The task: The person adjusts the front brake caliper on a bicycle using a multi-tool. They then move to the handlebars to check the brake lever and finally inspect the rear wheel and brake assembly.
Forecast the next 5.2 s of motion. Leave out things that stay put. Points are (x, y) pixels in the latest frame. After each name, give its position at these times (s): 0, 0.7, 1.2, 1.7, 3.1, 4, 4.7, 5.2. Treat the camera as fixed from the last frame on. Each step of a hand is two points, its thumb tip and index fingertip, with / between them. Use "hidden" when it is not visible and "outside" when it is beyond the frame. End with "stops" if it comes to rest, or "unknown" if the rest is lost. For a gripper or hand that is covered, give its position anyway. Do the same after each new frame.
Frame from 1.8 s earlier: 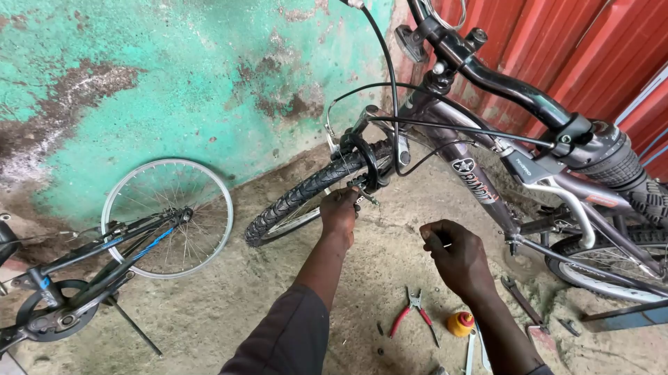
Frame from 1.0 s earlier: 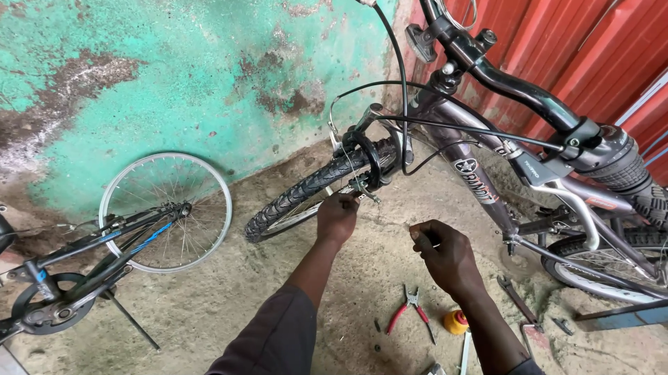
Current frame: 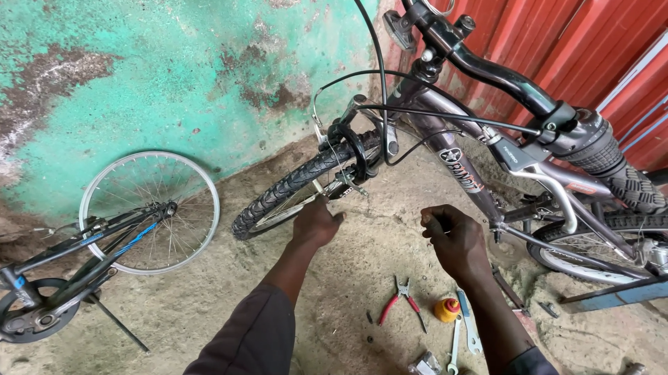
grey Dawes bicycle: (445, 146) (438, 136) (442, 137) (438, 135) (433, 138) (435, 141) (437, 139) (442, 138)
brake cable with black housing: (329, 84) (329, 84) (324, 84) (321, 88) (315, 85) (326, 87) (335, 89) (333, 89)
left hand: (341, 217)/(327, 206) (302, 123)/(296, 104) (311, 107)/(310, 106) (308, 108)/(309, 107) (350, 191)/(318, 116) (353, 169)/(310, 118) (351, 167)/(315, 119) (346, 166)/(315, 124)
right hand: (423, 218)/(420, 217) (340, 174)/(342, 165) (345, 170)/(344, 164) (356, 167)/(351, 166) (360, 164)/(355, 162) (375, 170)/(370, 168) (360, 176)/(365, 170) (345, 170)/(356, 170)

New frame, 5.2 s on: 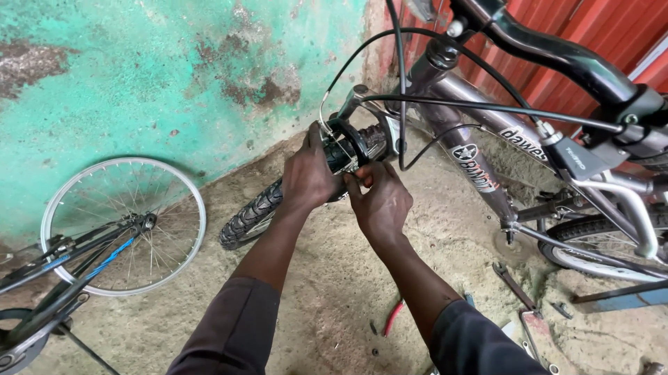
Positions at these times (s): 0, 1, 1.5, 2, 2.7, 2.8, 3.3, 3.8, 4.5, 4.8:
left hand: (349, 175)/(312, 128) (347, 176)/(311, 121) (351, 174)/(310, 123) (361, 180)/(311, 123) (351, 177)/(311, 123) (344, 174)/(310, 125) (357, 181)/(310, 123) (360, 187)/(309, 124) stops
right hand: (348, 180)/(361, 179) (356, 181)/(360, 174) (359, 180)/(360, 173) (363, 173)/(356, 169) (360, 185)/(351, 174) (361, 183)/(355, 175) (363, 188)/(358, 177) (371, 178)/(365, 171) stops

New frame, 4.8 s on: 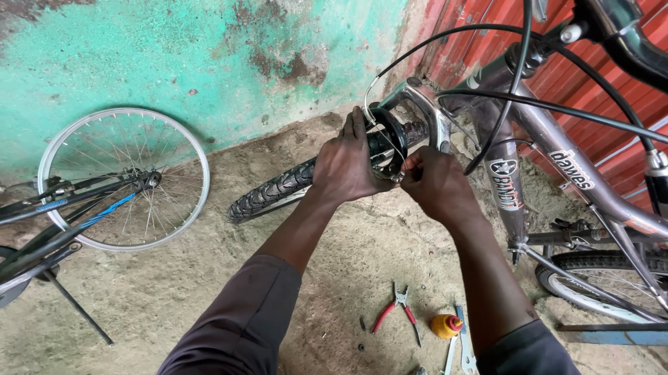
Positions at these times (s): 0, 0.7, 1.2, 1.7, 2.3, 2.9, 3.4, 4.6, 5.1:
brake cable with black housing: (379, 75) (376, 53) (376, 51) (375, 53) (381, 55) (376, 56) (379, 60) (376, 62) (375, 81)
right hand: (408, 176)/(408, 173) (407, 159)/(401, 154) (405, 157)/(400, 153) (404, 160)/(400, 155) (406, 163)/(405, 158) (402, 164)/(402, 159) (402, 167)/(403, 166) (401, 184)/(405, 188) (399, 203)/(405, 205)

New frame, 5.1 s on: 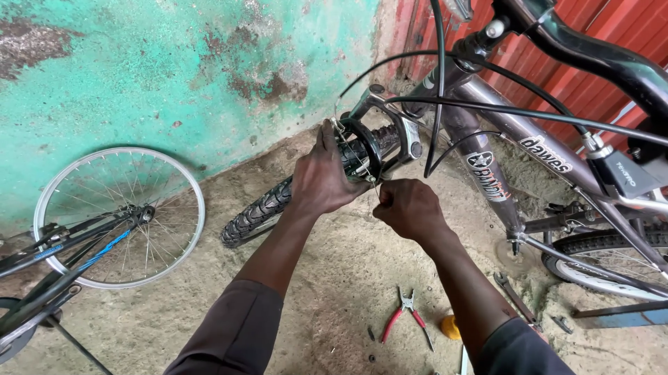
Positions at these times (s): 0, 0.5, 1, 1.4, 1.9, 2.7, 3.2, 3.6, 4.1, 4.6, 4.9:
grey Dawes bicycle: (473, 149) (473, 148) (468, 147) (461, 145) (462, 143) (458, 149) (460, 147) (459, 152) (468, 151) stops
brake cable with black housing: (341, 95) (345, 101) (345, 99) (368, 87) (393, 72) (396, 74) (385, 73) (346, 94) stops
left hand: (369, 179)/(325, 123) (370, 181)/(325, 121) (362, 181)/(323, 121) (362, 183)/(321, 128) (362, 185)/(320, 124) (363, 187)/(324, 126) (361, 186)/(327, 140) (363, 183)/(334, 145) (366, 184)/(334, 143) (367, 183)/(337, 145) (366, 181)/(338, 146)
right hand: (381, 209)/(388, 211) (387, 214)/(397, 214) (364, 147)/(363, 138) (335, 111)/(331, 113) (355, 115)/(356, 109) (343, 114)/(348, 108) (346, 111)/(348, 108) (349, 153)/(342, 145) (376, 201)/(381, 196) (384, 205)/(382, 207) (389, 205)/(387, 208)

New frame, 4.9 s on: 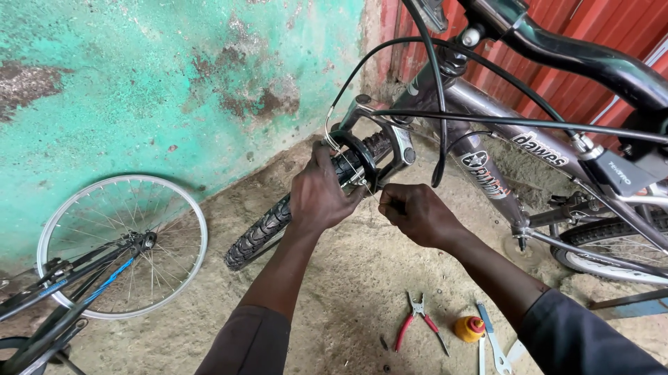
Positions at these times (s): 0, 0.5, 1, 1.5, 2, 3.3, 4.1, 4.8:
grey Dawes bicycle: (468, 149) (467, 148) (468, 148) (467, 148) (468, 147) (464, 151) (479, 200) (449, 146)
folding multi-tool: hidden hidden hidden hidden hidden hidden outside (422, 248)
left hand: (362, 189)/(331, 157) (361, 185)/(319, 140) (363, 181)/(322, 134) (359, 181)/(321, 135) (359, 184)/(321, 136) (359, 183)/(319, 133) (366, 228)/(336, 200) (355, 177)/(300, 134)
right hand: (388, 212)/(387, 215) (387, 209)/(388, 215) (388, 211)/(389, 216) (387, 212)/(390, 217) (385, 211)/(388, 217) (383, 208)/(387, 209) outside/(409, 344) (433, 266)/(425, 233)

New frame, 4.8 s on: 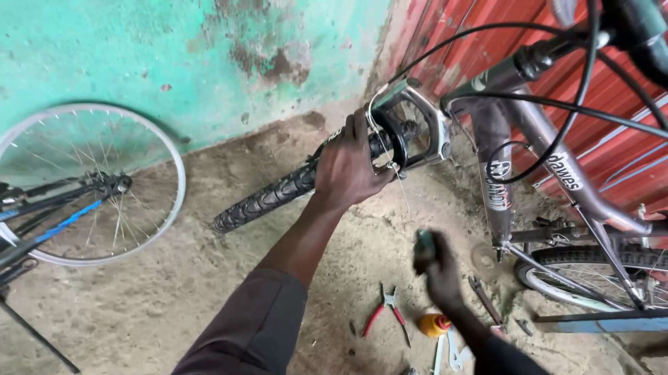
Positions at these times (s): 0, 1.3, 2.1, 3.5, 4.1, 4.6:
grey Dawes bicycle: (496, 154) (493, 142) (489, 135) stops
folding multi-tool: (425, 245) (418, 165) (415, 165) (425, 162) (421, 162) (416, 164)
left hand: (393, 163)/(354, 107) (392, 173)/(354, 108) stops
right hand: (430, 264)/(429, 232) (415, 177)/(404, 163) (413, 171)/(415, 149) (405, 173)/(412, 156) (425, 135)/(425, 147) (414, 178)/(430, 165)

